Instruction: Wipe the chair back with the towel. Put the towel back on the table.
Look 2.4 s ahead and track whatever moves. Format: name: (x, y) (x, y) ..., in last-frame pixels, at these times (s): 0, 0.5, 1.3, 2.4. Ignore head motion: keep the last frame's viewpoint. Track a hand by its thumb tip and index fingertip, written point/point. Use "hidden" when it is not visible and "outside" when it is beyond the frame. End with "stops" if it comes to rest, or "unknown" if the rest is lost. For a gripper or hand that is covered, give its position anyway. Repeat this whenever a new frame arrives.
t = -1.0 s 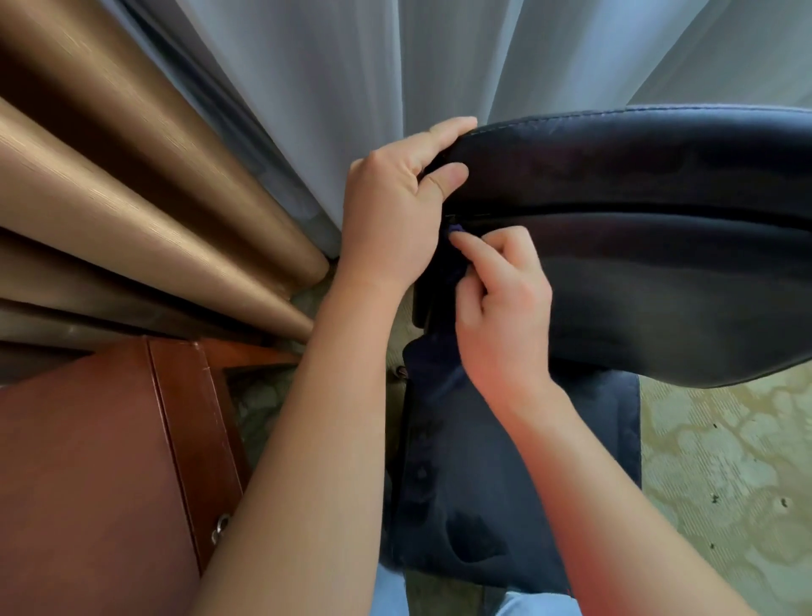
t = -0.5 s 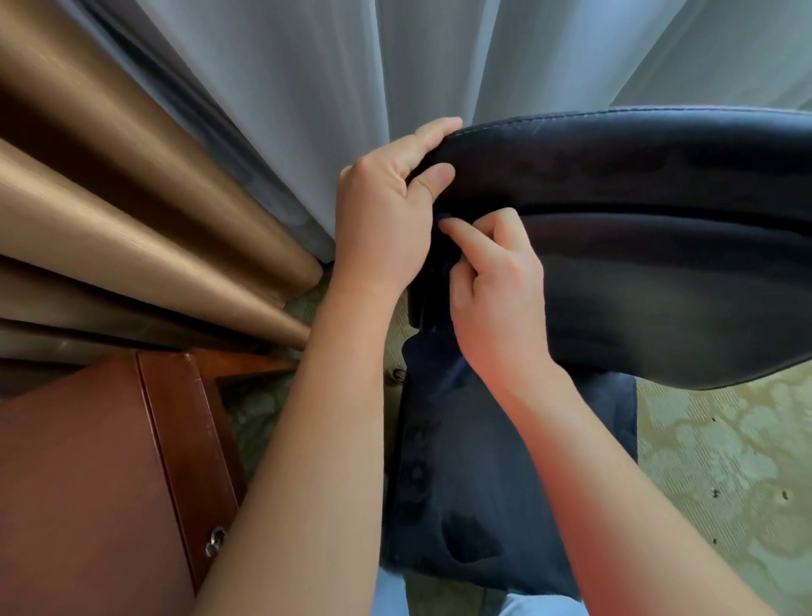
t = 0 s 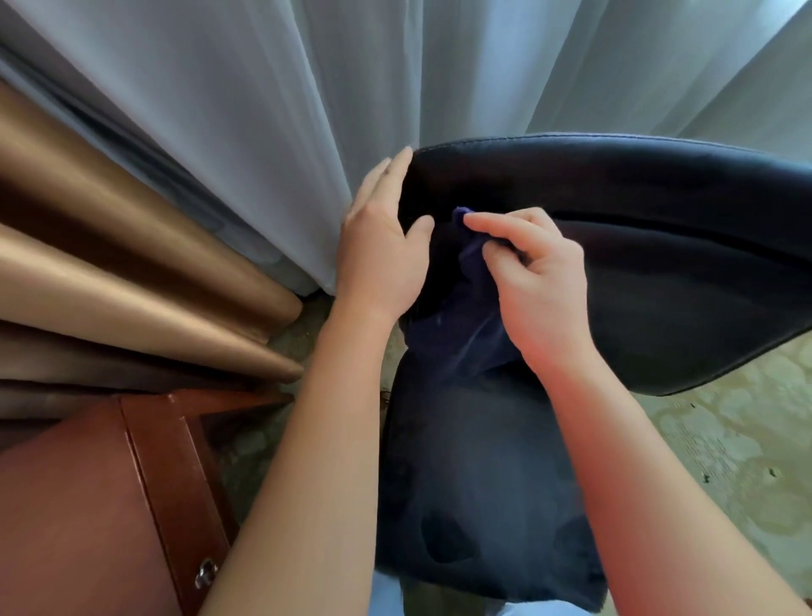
dark blue towel: (464, 309) (617, 319) outside outside
left hand: (422, 218)/(410, 151) (578, 391)/(532, 312) outside/(454, 557) outside
right hand: (493, 244)/(468, 217) (715, 255)/(746, 199) outside outside

